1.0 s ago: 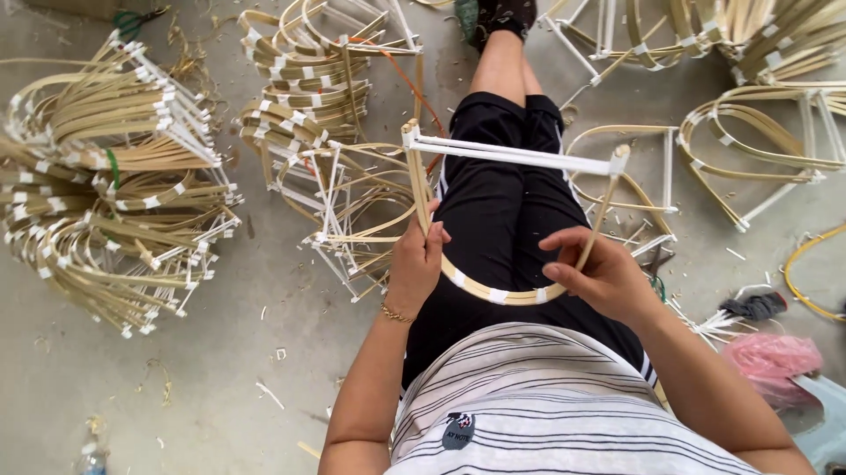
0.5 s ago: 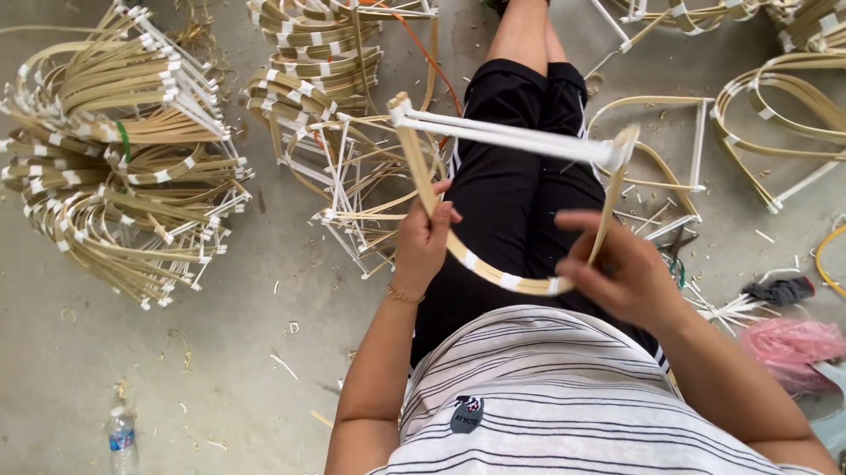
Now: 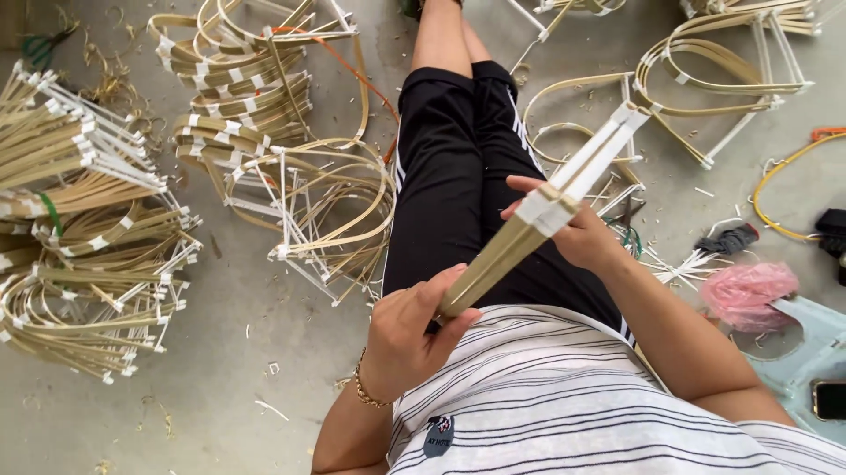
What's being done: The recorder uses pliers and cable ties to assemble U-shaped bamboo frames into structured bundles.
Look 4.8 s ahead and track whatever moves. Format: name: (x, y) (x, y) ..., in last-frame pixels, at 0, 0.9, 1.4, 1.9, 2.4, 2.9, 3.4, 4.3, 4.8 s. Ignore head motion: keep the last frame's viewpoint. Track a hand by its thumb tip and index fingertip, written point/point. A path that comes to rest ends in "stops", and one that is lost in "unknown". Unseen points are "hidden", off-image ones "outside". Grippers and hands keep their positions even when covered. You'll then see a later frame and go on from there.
U-shaped bamboo frame with white crossbar: (542, 211) (302, 195) (302, 195) (302, 195) (302, 195) (302, 195) (302, 195) hidden hidden
U-shaped bamboo frame with white crossbar: (582, 119) (582, 119) (489, 175) (454, 177) (432, 188) (556, 164) (282, 184) (333, 194) (333, 194)
U-shaped bamboo frame with white crossbar: (588, 172) (588, 172) (588, 172) (588, 172) (588, 172) (588, 172) (588, 172) (534, 98) (430, 191)
left hand: (478, 311)/(459, 267) (325, 253)/(332, 250) (381, 197)/(401, 191) (414, 205)/(424, 194) (379, 177)/(385, 159) (475, 270)/(462, 219) (264, 250)/(267, 242) (353, 208)/(370, 207) (395, 203)/(411, 200)
right hand: (532, 212)/(515, 181) (562, 168)/(568, 156) (536, 234)/(553, 222) (503, 276)/(483, 239) (505, 291)/(487, 247) (551, 177)/(538, 158) (556, 197)/(553, 184) (588, 191)/(580, 185) (561, 230)/(570, 164)

